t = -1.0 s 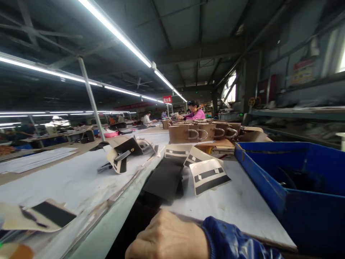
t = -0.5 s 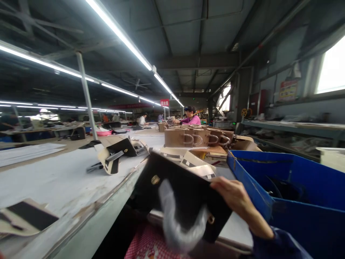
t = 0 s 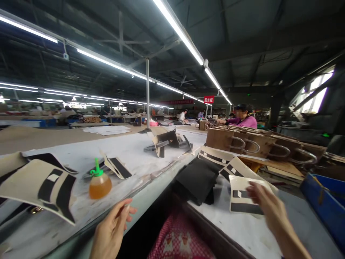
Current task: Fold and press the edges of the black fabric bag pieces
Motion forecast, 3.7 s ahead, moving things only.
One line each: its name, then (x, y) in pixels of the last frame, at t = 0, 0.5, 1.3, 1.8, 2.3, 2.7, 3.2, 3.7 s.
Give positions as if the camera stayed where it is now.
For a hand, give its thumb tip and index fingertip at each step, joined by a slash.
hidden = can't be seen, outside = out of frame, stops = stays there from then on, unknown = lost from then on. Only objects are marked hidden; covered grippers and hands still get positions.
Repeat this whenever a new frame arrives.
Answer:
beige bag panel with black strips: (116, 167) (116, 167) (108, 163) (134, 153) (156, 190) (159, 207) (166, 214) (177, 229)
black fabric piece: (198, 178) (199, 173) (200, 173) (204, 164) (209, 218) (191, 228) (202, 228) (212, 226)
left hand: (128, 204)/(129, 201) (146, 209)/(149, 208) (129, 162)/(120, 156) (134, 165)/(132, 154) (127, 195)/(132, 186) (140, 201)/(138, 200) (158, 210)/(158, 207) (161, 208)/(161, 203)
right hand: (234, 184)/(225, 184) (193, 188)/(194, 180) (201, 187)/(198, 180) (214, 162)/(213, 162) (218, 185)/(214, 185) (195, 198)/(194, 204) (209, 193)/(213, 196) (214, 195)/(214, 200)

